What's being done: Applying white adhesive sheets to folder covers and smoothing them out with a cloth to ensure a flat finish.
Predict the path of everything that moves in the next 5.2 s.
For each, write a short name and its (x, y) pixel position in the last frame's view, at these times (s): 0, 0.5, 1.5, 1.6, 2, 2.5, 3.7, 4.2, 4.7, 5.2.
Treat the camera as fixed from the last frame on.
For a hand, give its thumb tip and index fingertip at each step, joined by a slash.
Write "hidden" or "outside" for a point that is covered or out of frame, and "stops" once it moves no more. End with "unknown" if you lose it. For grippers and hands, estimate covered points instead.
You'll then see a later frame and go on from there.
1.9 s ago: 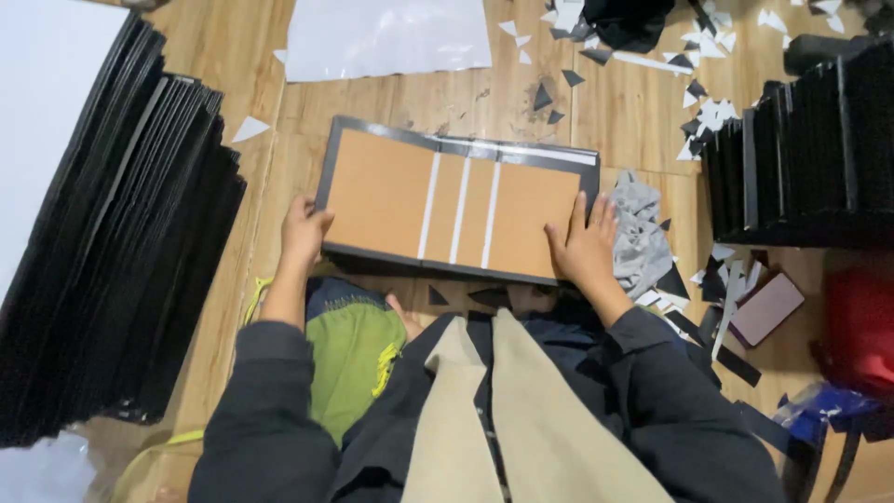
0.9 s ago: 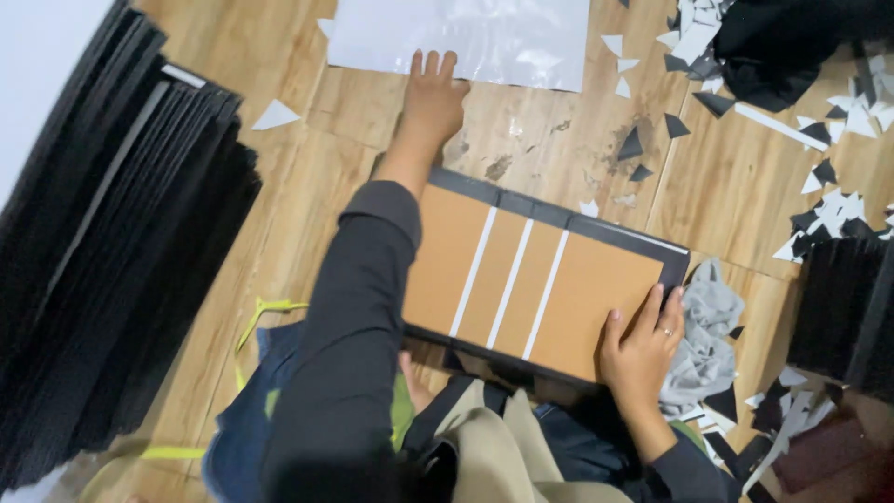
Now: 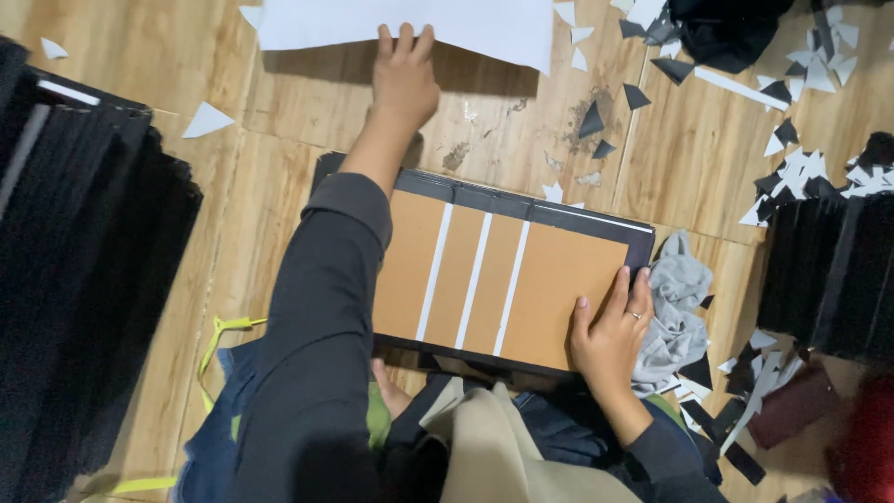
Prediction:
white adhesive sheet: (407, 24) (467, 118) (665, 278) (658, 277) (681, 354) (563, 316) (472, 264) (466, 264) (469, 266) (469, 277)
left hand: (430, 76)/(425, 62) (470, 176)/(482, 129) (515, 273)/(493, 186) (512, 252)/(466, 182) (311, 188)/(246, 162) (263, 224)/(238, 230) (309, 199)/(324, 166) (302, 201)/(312, 172) (297, 202)/(316, 172) (462, 223)/(465, 177)
right hand: (587, 301)/(626, 271) (486, 203)/(570, 155) unknown

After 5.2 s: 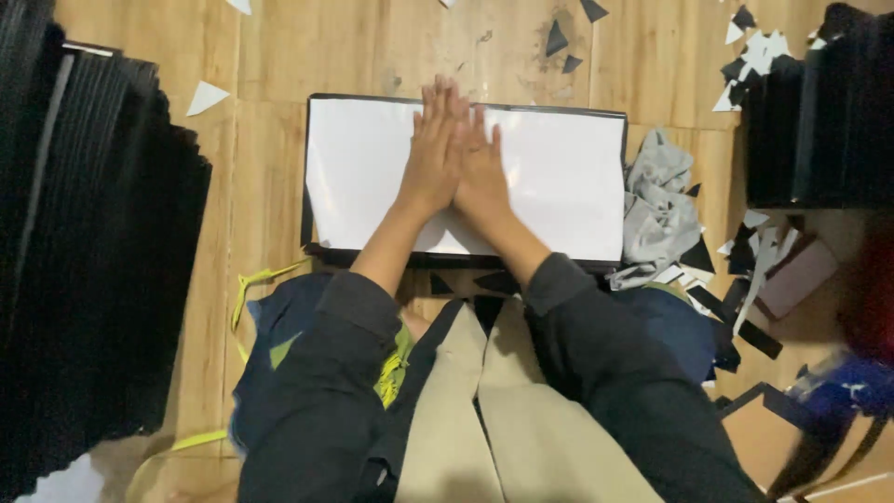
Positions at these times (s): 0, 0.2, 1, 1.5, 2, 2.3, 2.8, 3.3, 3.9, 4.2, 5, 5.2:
white adhesive sheet: (465, 179) (459, 180) (447, 179) stops
grey cloth: (658, 204) (658, 204) (776, 84) (448, 139) (497, 224) (497, 175) (549, 169) (602, 171) (375, 131) (371, 178) (484, 157) (493, 200)
left hand: (449, 125)/(445, 84) (401, 152)/(392, 112) (358, 149)/(334, 110) (359, 155)/(338, 116) (360, 153)/(338, 118) (356, 148)/(327, 109) (350, 148)/(326, 108) (311, 169)/(289, 144) (252, 183)/(224, 160) (252, 201)/(201, 180) (300, 176)/(237, 153) (302, 176)/(242, 152)
right hand: (449, 159)/(458, 113) (495, 157)/(508, 115) (791, 132)/(789, 81) (432, 141)/(440, 110) (474, 219)/(489, 193) (484, 198)/(488, 153) (545, 147)/(554, 113) (633, 136)/(648, 98) (338, 139)/(318, 103) (336, 225)/(313, 197) (445, 140)/(447, 110) (460, 216)/(461, 191)

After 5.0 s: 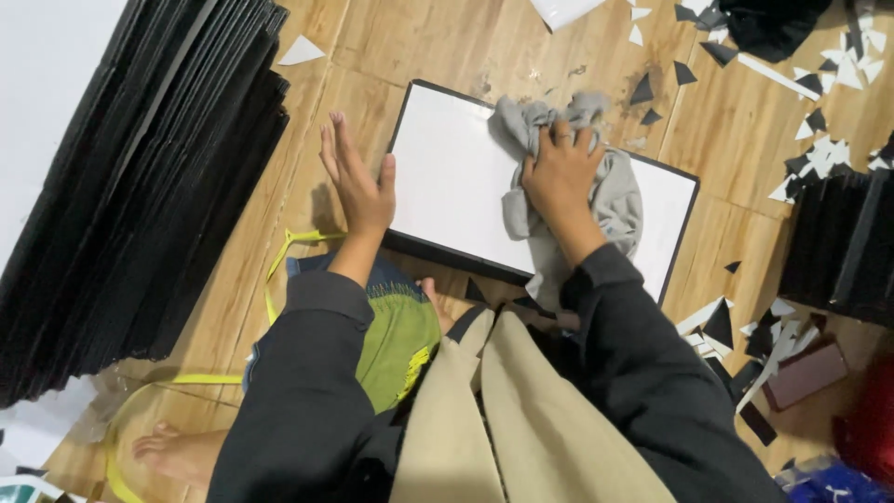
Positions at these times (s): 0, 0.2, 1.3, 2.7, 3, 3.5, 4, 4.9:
brown folder cover with black border: (534, 194) (534, 194) (544, 207) (540, 225) stops
white adhesive sheet: (534, 194) (534, 194) (544, 207) (540, 225) stops
grey cloth: (573, 189) (569, 231) (574, 207) (713, 291) stops
brown folder cover with black border: hidden hidden hidden outside outside outside (844, 260) (538, 199)
left hand: (393, 158)/(341, 119) (395, 157)/(345, 119) (415, 154)/(402, 122) (401, 155)/(386, 126) (405, 157)/(385, 132) (409, 159)/(385, 140) (406, 152)/(380, 139) (388, 147)/(380, 138)
right hand: (533, 161)/(544, 134) (527, 236)/(536, 213) (539, 211)/(551, 187) outside outside outside unknown

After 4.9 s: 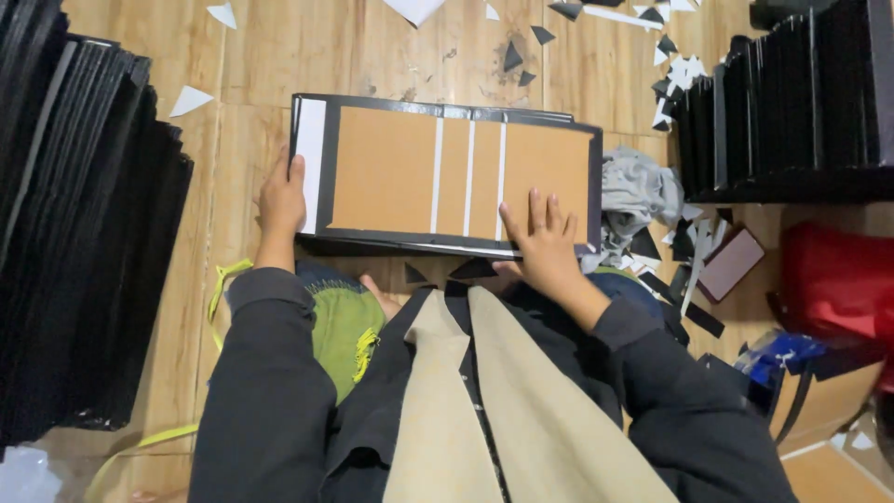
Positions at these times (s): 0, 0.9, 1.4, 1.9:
brown folder cover with black border: (461, 177) (434, 158) (459, 163) (459, 163)
left hand: (292, 155)/(288, 153) (186, 314)/(183, 310) (423, 275)/(410, 220) unknown
right hand: (500, 269)/(500, 207) (475, 253)/(487, 203) unknown

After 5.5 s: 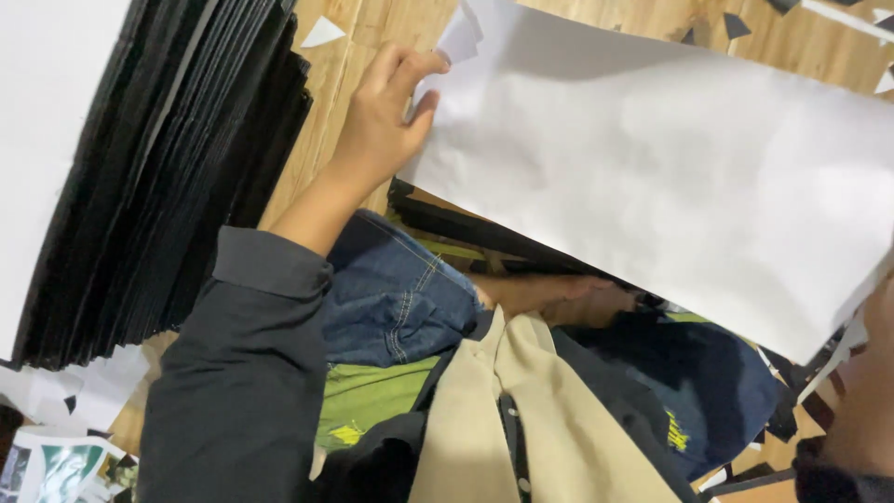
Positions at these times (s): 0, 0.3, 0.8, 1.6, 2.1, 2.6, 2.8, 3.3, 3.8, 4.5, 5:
grey cloth: (796, 240) (796, 240) (796, 240) (796, 240) (796, 240) (796, 240) (796, 240) (796, 240) (796, 240) outside (634, 149)
white adhesive sheet: (657, 168) (605, 191) (591, 183) (580, 177) (570, 172) (568, 173) (569, 171) (576, 168) (573, 174) (559, 156) (559, 156)
left hand: (428, 93)/(442, 69) (416, 113)/(423, 107) (420, 113)/(449, 77) (429, 99)/(454, 64) (434, 106)/(456, 72) (426, 112)/(446, 77) (428, 112)/(447, 80) (438, 101)/(448, 67) (554, 121)/(548, 74) (465, 90)/(439, 43) (494, 111)/(499, 51)
right hand: (889, 228)/(886, 210) (799, 225)/(837, 232) (752, 192)/(755, 184) (749, 187)/(746, 170) (750, 183)/(755, 156) (747, 182)/(753, 158) (751, 182)/(755, 156) (769, 198)/(751, 159) (531, 151)/(545, 108) outside (584, 152)/(594, 123)

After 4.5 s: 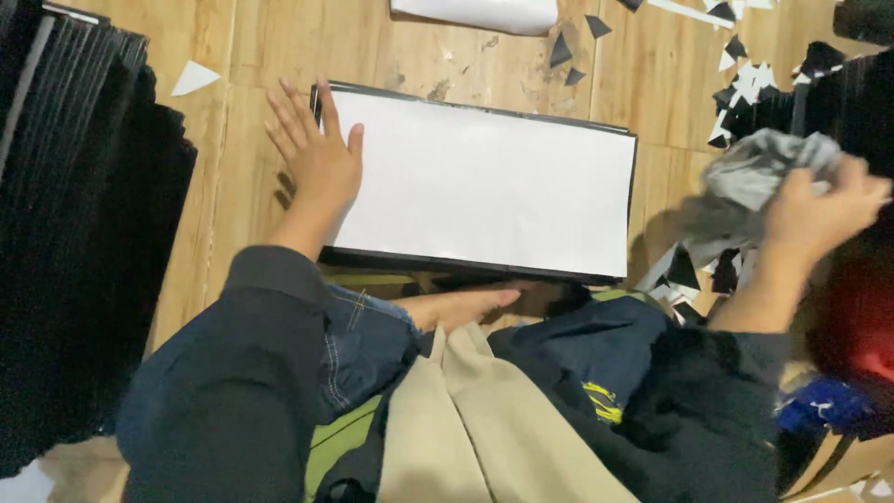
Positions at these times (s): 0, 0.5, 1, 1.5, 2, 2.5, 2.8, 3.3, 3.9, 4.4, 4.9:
grey cloth: (761, 189) (524, 148) (506, 200) (434, 138) (379, 106) (462, 178) (459, 202) (584, 156) (614, 147) (561, 241) (541, 141)
left hand: (355, 122)/(319, 79) (388, 139)/(381, 79) (389, 132)/(378, 73) (334, 93)/(326, 56) (300, 75)/(330, 59) (347, 88)/(317, 40) (417, 119)/(417, 78) (410, 112)/(416, 70) (352, 123)/(335, 78) (347, 111)/(336, 72) (348, 113)/(336, 70)
right hand: (807, 179)/(822, 170) (486, 164)/(489, 135) (468, 256)/(475, 237) (409, 150)/(417, 132) (354, 94)/(368, 89) (518, 149)/(522, 140) (418, 242)/(424, 190) (580, 143)/(588, 114) (601, 134)/(611, 90) (552, 261)/(542, 252) (543, 132)/(557, 91)

